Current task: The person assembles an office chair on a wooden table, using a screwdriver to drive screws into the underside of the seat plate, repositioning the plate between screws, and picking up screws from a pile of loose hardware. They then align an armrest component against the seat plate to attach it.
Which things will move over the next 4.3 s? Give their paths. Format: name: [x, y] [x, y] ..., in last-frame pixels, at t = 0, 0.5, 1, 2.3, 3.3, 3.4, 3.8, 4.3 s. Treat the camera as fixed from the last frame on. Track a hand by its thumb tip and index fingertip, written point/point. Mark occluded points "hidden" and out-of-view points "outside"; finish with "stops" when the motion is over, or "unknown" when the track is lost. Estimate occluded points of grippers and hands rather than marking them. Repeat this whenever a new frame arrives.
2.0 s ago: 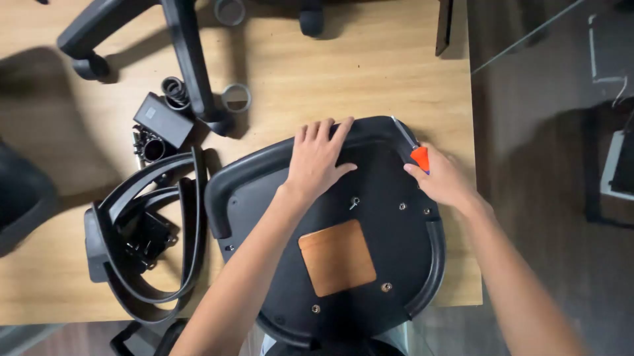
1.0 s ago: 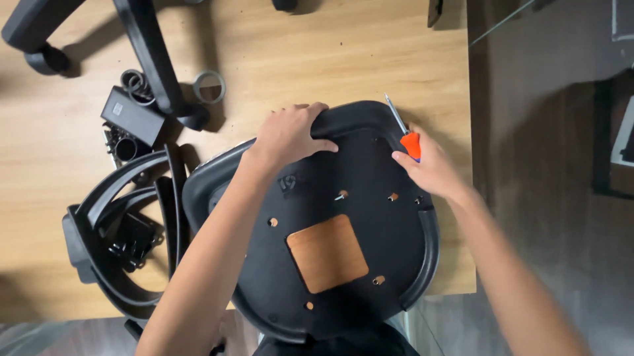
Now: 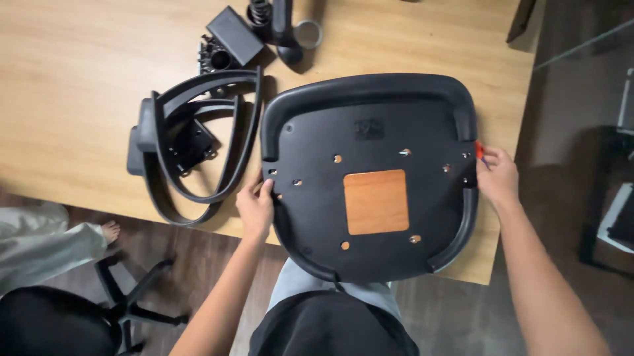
black chair seat plate: [371, 178] [379, 162] [376, 160] [372, 153] [376, 146] [376, 144] stops
orange and blue screwdriver: [478, 150] [486, 145] [495, 151] stops
left hand: [268, 181]/[262, 166] [280, 163]/[274, 150] [281, 167]/[269, 152] [277, 182]/[267, 178] [279, 180]/[283, 188] [279, 180]/[282, 185] [279, 185]/[266, 171] [280, 183]/[265, 168]
right hand: [475, 158]/[484, 150] [482, 161]/[485, 158] [473, 163]/[484, 158] [467, 182]/[471, 185] [458, 199]/[458, 200] stops

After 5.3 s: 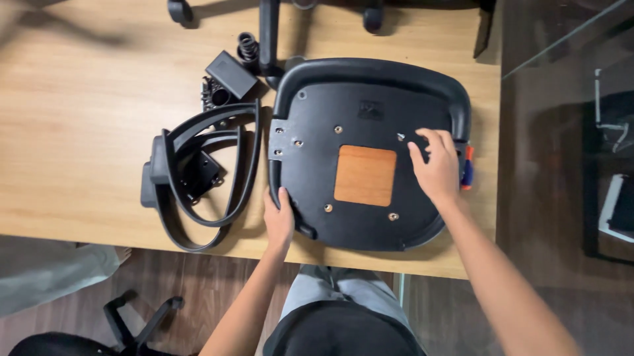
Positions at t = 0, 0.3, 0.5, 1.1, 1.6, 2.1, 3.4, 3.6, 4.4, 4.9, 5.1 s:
black chair seat plate: [369, 153] [367, 134] stops
small silver screw: [400, 136] [398, 133] [399, 132] [339, 151] [309, 174] [293, 186] [288, 192] [286, 189] [295, 188] stops
left hand: [281, 190]/[272, 184] [293, 207]/[277, 186] [301, 211]/[276, 185] [300, 204]/[269, 177] [300, 199]/[275, 177] [298, 200]/[270, 177] [297, 198]/[267, 177] stops
right hand: [409, 146]/[418, 131] [399, 134]/[401, 130] [398, 132]/[400, 130] [338, 153]/[343, 150] [312, 175]/[312, 170] [298, 189]/[296, 183] [289, 192]/[293, 187] [289, 192]/[289, 187] [297, 181]/[294, 181] stops

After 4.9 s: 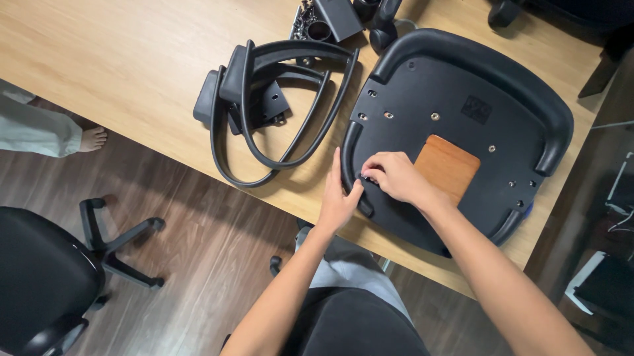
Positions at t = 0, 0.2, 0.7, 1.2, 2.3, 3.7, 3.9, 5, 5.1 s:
orange and blue screwdriver: [531, 205] [531, 205] [531, 205] [531, 205] [536, 198] [403, 192] [400, 197] [388, 188] [380, 184]
left hand: [359, 183]/[335, 149] [359, 183]/[335, 148] [365, 183]/[346, 156] [363, 181]/[359, 172] [362, 187]/[360, 179] [364, 189]/[360, 180] [365, 189]/[363, 180] [371, 184]/[373, 174] [370, 182]/[369, 172]
right hand: [369, 172]/[365, 169] [365, 171]/[364, 168] [363, 171]/[366, 170] [374, 162]/[373, 163] [523, 208]/[523, 211] [415, 198]/[411, 175] [412, 204]/[407, 179] [392, 189]/[399, 170] [383, 183]/[385, 168]

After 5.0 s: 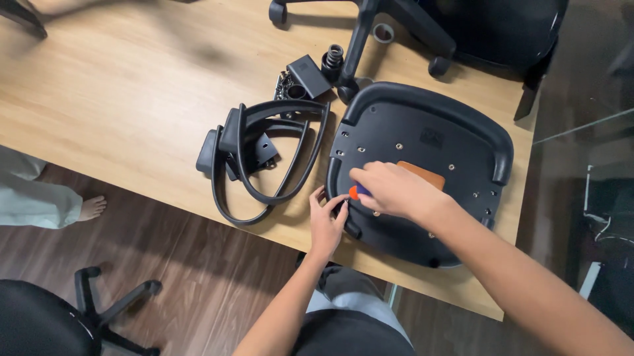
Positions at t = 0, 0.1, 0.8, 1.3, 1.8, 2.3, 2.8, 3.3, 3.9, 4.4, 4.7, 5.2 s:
black chair seat plate: [418, 174] [418, 174] [418, 174] [418, 174] [418, 174] [418, 174] [418, 174] [418, 174] [418, 174] [418, 174] [418, 174] [399, 160]
orange and blue screwdriver: [356, 192] [349, 190] [343, 182] stops
small silver screw: [347, 200] [346, 199] [342, 192] stops
left hand: [347, 205]/[347, 196] [346, 204]/[344, 197] [357, 210]/[319, 180] [356, 209]/[323, 179] [357, 205]/[324, 177] [357, 203]/[323, 180] [357, 203]/[320, 177] [357, 200]/[320, 179] [355, 203]/[321, 177] [356, 202]/[320, 177] [355, 202]/[320, 177] [352, 197]/[324, 180]
right hand: [361, 199]/[364, 183] [354, 195]/[353, 182] [340, 174]/[356, 162] [336, 175]/[352, 167] [340, 182]/[354, 174] [358, 183]/[355, 175] [354, 185]/[343, 166] [336, 186]/[345, 176] [351, 178]/[356, 166] [344, 177]/[360, 172] [363, 181]/[355, 170] [355, 179]/[357, 166]

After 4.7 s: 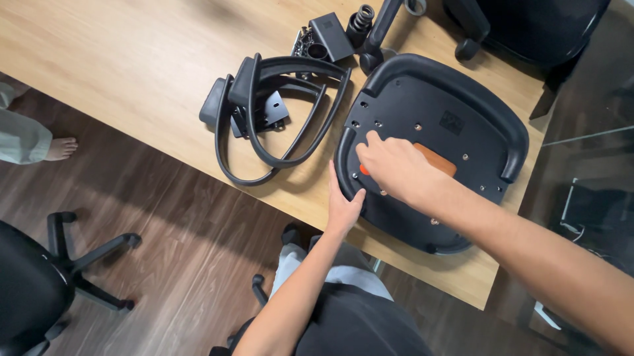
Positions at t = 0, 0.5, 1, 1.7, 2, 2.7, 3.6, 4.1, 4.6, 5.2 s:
black chair seat plate: [431, 154] [426, 155] [423, 157] [417, 154] [424, 153] [432, 150] stops
orange and blue screwdriver: [366, 169] [365, 168] [382, 160] [375, 154] [372, 158] [364, 160] [358, 161] stops
left hand: [363, 191]/[330, 160] [361, 186]/[333, 164] [342, 183]/[348, 161] [350, 168]/[340, 157] [350, 170]/[334, 159] [348, 170]/[333, 153] [344, 170]/[337, 146] stops
right hand: [381, 171]/[375, 157] [374, 167]/[378, 155] [397, 162]/[397, 144] [391, 158]/[390, 138] [385, 162]/[387, 144] [373, 164]/[376, 151] [352, 156]/[366, 150] [349, 153]/[364, 156] [349, 159]/[365, 155] [365, 164]/[369, 146]

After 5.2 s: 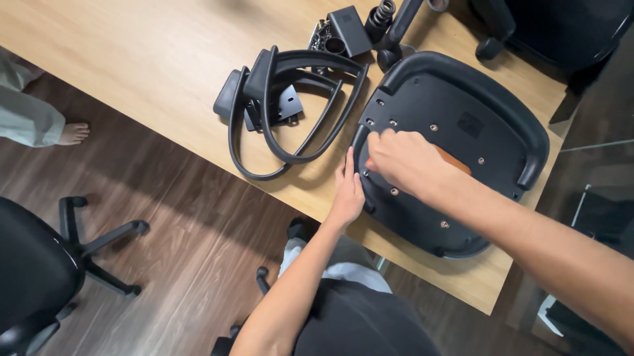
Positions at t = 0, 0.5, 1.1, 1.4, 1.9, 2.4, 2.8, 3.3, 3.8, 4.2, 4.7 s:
orange and blue screwdriver: [371, 165] [373, 166] [376, 169] [384, 168] [380, 170] [376, 174] [372, 174] [376, 176] [375, 175] [372, 174] [368, 173]
right hand: [379, 168]/[383, 150] [383, 168]/[381, 156] [380, 169]/[384, 154] [390, 166]/[393, 152] [384, 171]/[387, 150] [374, 169]/[391, 160] [366, 172]/[379, 173] [378, 180]/[391, 177] [385, 176]/[391, 175] [381, 177]/[387, 174] [369, 180]/[378, 174]

